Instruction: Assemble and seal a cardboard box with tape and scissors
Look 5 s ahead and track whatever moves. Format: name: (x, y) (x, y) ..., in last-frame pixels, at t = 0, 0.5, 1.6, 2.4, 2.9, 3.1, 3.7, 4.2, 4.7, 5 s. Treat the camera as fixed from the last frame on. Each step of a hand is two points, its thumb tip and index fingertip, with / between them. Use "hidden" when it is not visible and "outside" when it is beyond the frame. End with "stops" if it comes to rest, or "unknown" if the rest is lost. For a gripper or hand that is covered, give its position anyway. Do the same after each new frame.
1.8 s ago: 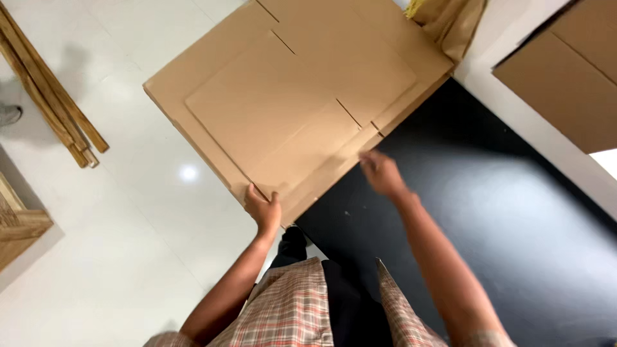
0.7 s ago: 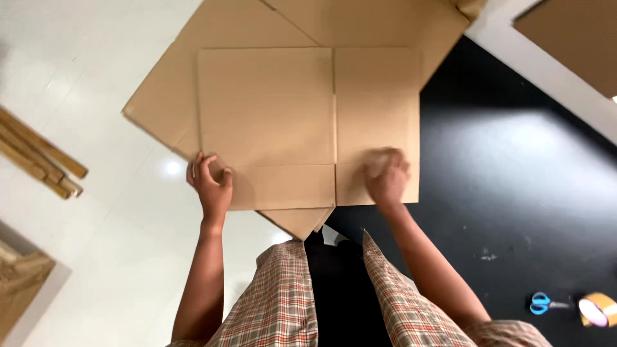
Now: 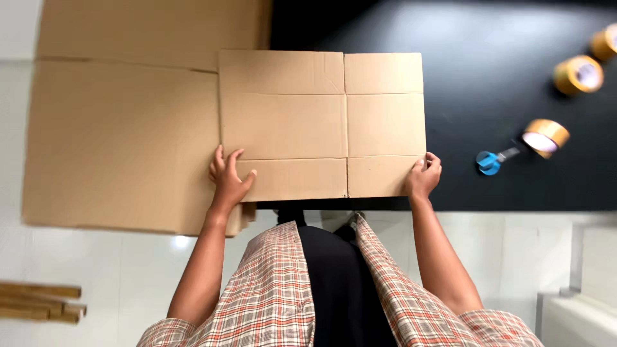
small cardboard box: (322, 125) (336, 93) (360, 161) (386, 146) (390, 145) (401, 139) (410, 136) (416, 139) (402, 141) (403, 143)
left hand: (252, 174)/(238, 151) (267, 133)/(239, 124) (232, 122)/(250, 129) (286, 147)/(296, 114) (294, 128)/(306, 110) (315, 118)/(322, 95) (341, 121)/(340, 88) (335, 154)/(339, 122) (303, 132)/(337, 136) (311, 143)/(331, 135)
right hand: (422, 161)/(428, 154) (394, 154)/(424, 116) (468, 199)/(492, 179) (490, 145)/(513, 173) (495, 144)/(490, 145) (510, 127)/(522, 104) (514, 123)/(524, 94) (495, 179)/(500, 161) (494, 186)/(459, 172) (463, 191)/(451, 185)

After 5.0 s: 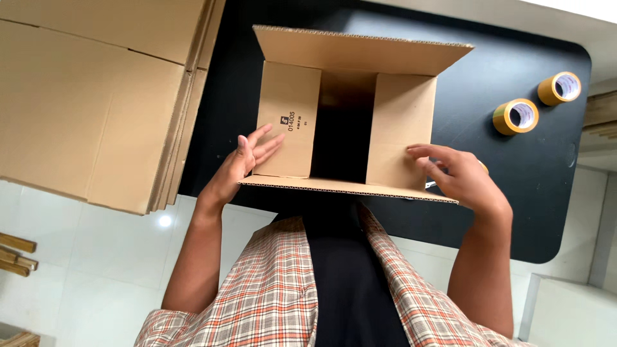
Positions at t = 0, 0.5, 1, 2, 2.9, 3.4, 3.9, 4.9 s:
small cardboard box: (347, 118) (348, 119) (345, 118) (337, 117) (338, 121) (335, 123) (331, 121) (328, 125)
brown packing tape roll: (481, 168) (481, 168) (481, 168) (481, 168) (481, 168) (481, 168) (481, 168) (478, 151)
left hand: (240, 138)/(271, 125) (279, 131)/(266, 116) (273, 135)/(266, 125) (264, 197)/(283, 164) (259, 157)/(265, 156) (261, 148)/(256, 107) (256, 107)/(250, 95) (266, 116)/(255, 93)
right hand: (422, 157)/(410, 154) (414, 126)/(413, 133) (425, 125)/(416, 140) (334, 140)/(358, 145) (415, 66)/(420, 42) (391, 115)/(398, 108) (412, 106)/(423, 90) (495, 156)/(476, 154)

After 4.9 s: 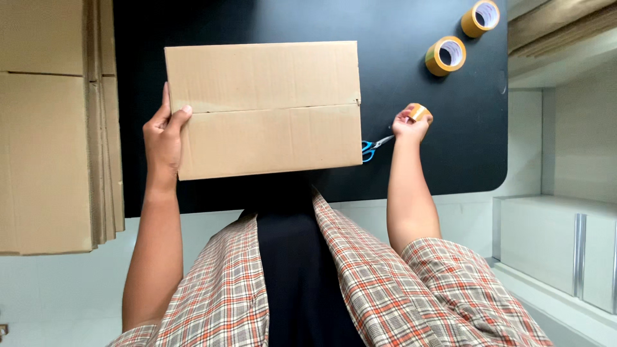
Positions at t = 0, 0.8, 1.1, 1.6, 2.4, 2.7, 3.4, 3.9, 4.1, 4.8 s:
small cardboard box: (265, 109) (270, 104) (279, 113) (274, 120) (268, 123) stops
brown packing tape roll: (416, 116) (287, 115) (216, 136) (177, 138) (143, 144) (176, 130) (146, 161) (75, 206) outside (180, 160)
left hand: (189, 110)/(169, 82) (188, 99)/(168, 66) (193, 102)/(200, 75) (213, 98)/(228, 100) (263, 113)/(250, 90) (258, 107)/(254, 107) (189, 90)/(192, 94) (183, 104)/(192, 93) (188, 121)/(195, 104) (218, 148)/(233, 135)
right hand: (432, 114)/(415, 113) (334, 104)/(336, 82) (291, 119)/(288, 97) (283, 121)/(280, 97) (296, 74)/(272, 93) (298, 75)/(275, 93) (294, 83)/(268, 91) (282, 101)/(265, 81) (295, 104)/(265, 80) (322, 98)/(287, 78)

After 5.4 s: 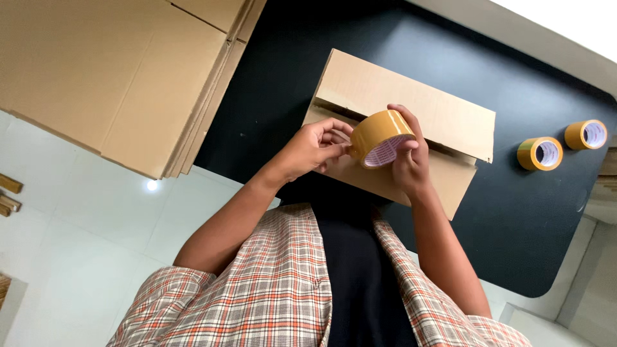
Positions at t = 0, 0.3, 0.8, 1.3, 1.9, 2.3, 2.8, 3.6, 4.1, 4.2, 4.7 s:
brown packing tape roll: (382, 139) (387, 122) (374, 128) (380, 142) (381, 139) (384, 139) (386, 139) (396, 128) (406, 129) stops
torn scrap of brown tape: hidden hidden (310, 100) (311, 101) (315, 110) (314, 122) (322, 121) (320, 115) stops
left hand: (351, 148)/(353, 134) (333, 124)/(345, 107) (306, 88)/(310, 81) (302, 96)/(309, 84) (318, 97)/(324, 88) (324, 101)/(326, 87) (317, 102)/(321, 86) (297, 85)/(294, 77) (372, 130)/(379, 120) (371, 131)/(380, 121) (375, 128)/(383, 117)
right hand: (418, 147)/(395, 104) (411, 151)/(405, 87) (375, 118)/(375, 100) (373, 129)/(370, 112) (377, 121)/(374, 112) (381, 119)/(378, 112) (384, 120)/(381, 115) (421, 119)/(421, 105) (427, 123)/(429, 119) (427, 123)/(429, 121) (422, 120)/(425, 117)

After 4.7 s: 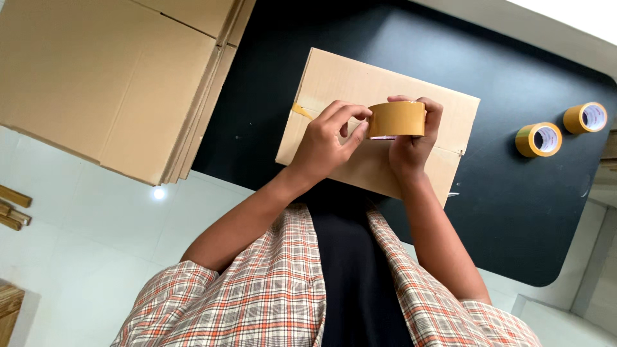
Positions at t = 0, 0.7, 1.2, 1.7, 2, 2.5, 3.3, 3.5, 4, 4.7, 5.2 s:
brown packing tape roll: (396, 120) (389, 120) (384, 120) (381, 110) (386, 107) (385, 109) (385, 106) (387, 105) (378, 111) (399, 99) (398, 107)
left hand: (363, 123)/(370, 111) (363, 120)/(358, 120) (354, 119)/(354, 119) (339, 110)/(342, 114) (356, 110)/(359, 96) (355, 109)/(353, 107) (359, 111)/(356, 100) (361, 108)/(360, 105) (343, 109)/(348, 116) (364, 103)/(364, 87) (372, 105)/(365, 86)
right hand: (412, 112)/(414, 109) (403, 110)/(406, 106) (403, 109)/(404, 105) (404, 109)/(400, 97) (408, 108)/(401, 95) (406, 105)/(400, 96) (403, 106)/(398, 96) (404, 105)/(397, 97) (398, 108)/(393, 100) (386, 100)/(381, 103) (401, 108)/(394, 109)

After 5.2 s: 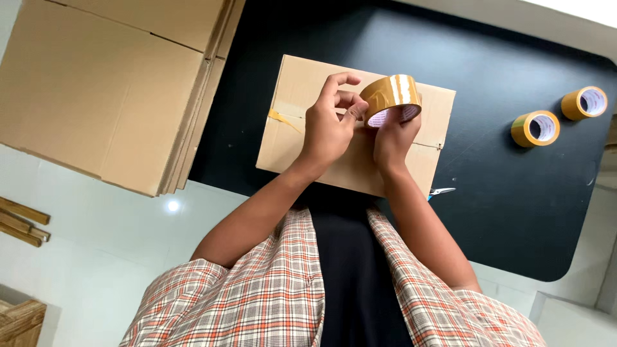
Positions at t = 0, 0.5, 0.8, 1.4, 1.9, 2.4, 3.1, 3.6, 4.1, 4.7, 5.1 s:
brown packing tape roll: (391, 100) (393, 101) (389, 108) (382, 112) (393, 106) (382, 111) (384, 122) (375, 128) (373, 136) (383, 138) (386, 156)
left hand: (365, 100)/(358, 81) (362, 99)/(363, 86) (364, 104)/(361, 94) (346, 108)/(353, 110) (362, 101)/(359, 90) (355, 102)/(363, 89) (356, 110)/(360, 111) (347, 110)/(348, 110) (350, 127)/(351, 119) (365, 125)/(379, 118) (374, 150)/(388, 140)
right hand: (394, 102)/(388, 103) (410, 98)/(406, 93) (411, 102)/(407, 96) (406, 101)/(407, 95) (391, 113)/(398, 91) (424, 119)/(412, 81) (381, 129)/(394, 114) (379, 133)/(388, 123) (383, 136)/(388, 129) (389, 136)/(391, 125) (393, 153)/(382, 140)

